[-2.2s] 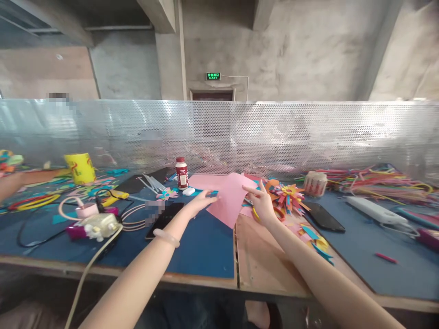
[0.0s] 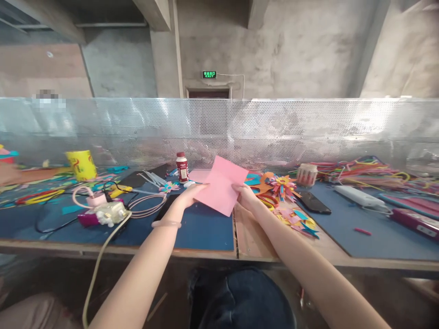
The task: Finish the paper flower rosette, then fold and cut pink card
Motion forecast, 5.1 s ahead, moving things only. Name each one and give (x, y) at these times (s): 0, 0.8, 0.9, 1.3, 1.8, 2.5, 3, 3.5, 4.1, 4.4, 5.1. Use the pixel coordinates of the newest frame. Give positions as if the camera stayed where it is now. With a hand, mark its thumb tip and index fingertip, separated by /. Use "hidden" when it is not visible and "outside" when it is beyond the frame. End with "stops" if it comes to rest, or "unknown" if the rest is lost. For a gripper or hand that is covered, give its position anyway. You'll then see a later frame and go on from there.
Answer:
pink card sheet: (222, 186) (218, 191) (219, 190) (232, 194) (228, 194) (234, 176) (231, 157) (231, 162) (222, 186) stops
right hand: (232, 186)/(230, 182) (231, 196)/(223, 182) (229, 190)/(228, 177) (235, 196)/(236, 190) (233, 196)/(233, 191) (238, 171)/(238, 172) (238, 153)/(237, 155) (236, 155)/(236, 157) (223, 183)/(224, 184) (228, 186)/(226, 186) (227, 189)/(226, 185)

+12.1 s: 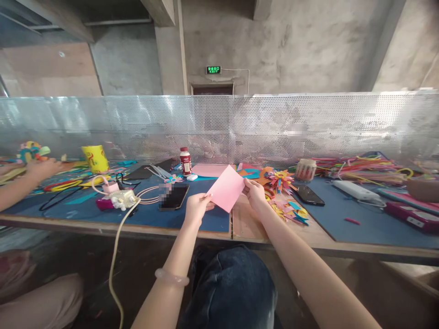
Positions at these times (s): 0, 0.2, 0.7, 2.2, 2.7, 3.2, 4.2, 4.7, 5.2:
pink card sheet: (227, 188) (226, 187) (219, 186) (212, 180) (205, 183) (205, 160) (232, 153) (248, 152) (271, 150)
red and yellow scissors: (268, 195) (268, 195) (268, 195) (268, 195) (265, 188) hidden hidden hidden (272, 182)
left hand: (214, 196)/(213, 196) (212, 195)/(211, 196) (210, 191)/(210, 193) (197, 186)/(196, 183) (190, 186)/(190, 183) (196, 176)/(194, 174) (229, 159)/(235, 162) unknown
right hand: (244, 177)/(244, 181) (245, 175)/(243, 181) (229, 187)/(230, 187) (252, 190)/(255, 187) unknown

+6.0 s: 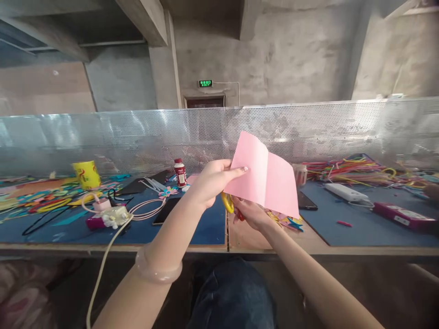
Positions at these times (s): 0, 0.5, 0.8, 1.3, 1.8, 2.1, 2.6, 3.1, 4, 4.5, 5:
pink card sheet: (265, 178) (229, 139) (221, 142) (210, 146) (242, 146) (247, 153) (249, 157) (247, 159) (250, 158) (253, 157) (254, 158)
red and yellow scissors: (230, 204) (249, 200) (256, 208) (241, 212) (246, 221) (248, 219) (247, 221) stops
left hand: (249, 168)/(250, 165) (210, 136)/(210, 135) unknown
right hand: (230, 196)/(231, 206) (242, 206)/(240, 200) (249, 214)/(247, 209) (230, 214)/(228, 219) (235, 226)/(234, 225) (236, 225)/(234, 223) (237, 227)/(235, 225) (238, 229)/(234, 225) (237, 227)/(236, 226) (237, 226)/(238, 230) (236, 225)/(239, 232)

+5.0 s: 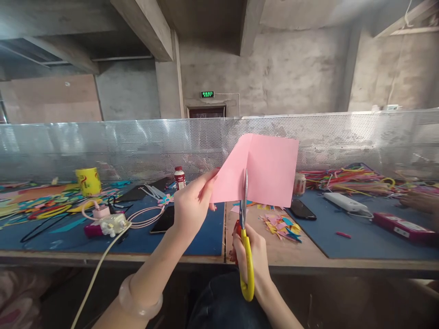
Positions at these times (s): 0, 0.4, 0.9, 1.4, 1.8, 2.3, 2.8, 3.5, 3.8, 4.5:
pink card sheet: (250, 169) (249, 169) (248, 167) (251, 175) (255, 181) (260, 185) (262, 188) (260, 188) (260, 187) (253, 188)
left hand: (213, 181)/(218, 171) (212, 182)/(218, 172) (211, 182)/(217, 172) (212, 186)/(217, 177) (210, 193)/(218, 183) (211, 198)/(220, 186) (213, 201)/(223, 189) (213, 202)/(222, 189) (213, 202)/(222, 190) (210, 202)/(218, 190)
right hand: (233, 235)/(237, 242) (233, 232)/(239, 243) (232, 228)/(237, 241) (226, 232)/(229, 230) (229, 233)/(231, 221) (234, 220)/(233, 225) (239, 219)/(236, 228) (239, 221)/(237, 230) (239, 221)/(238, 231) (234, 219)/(232, 223)

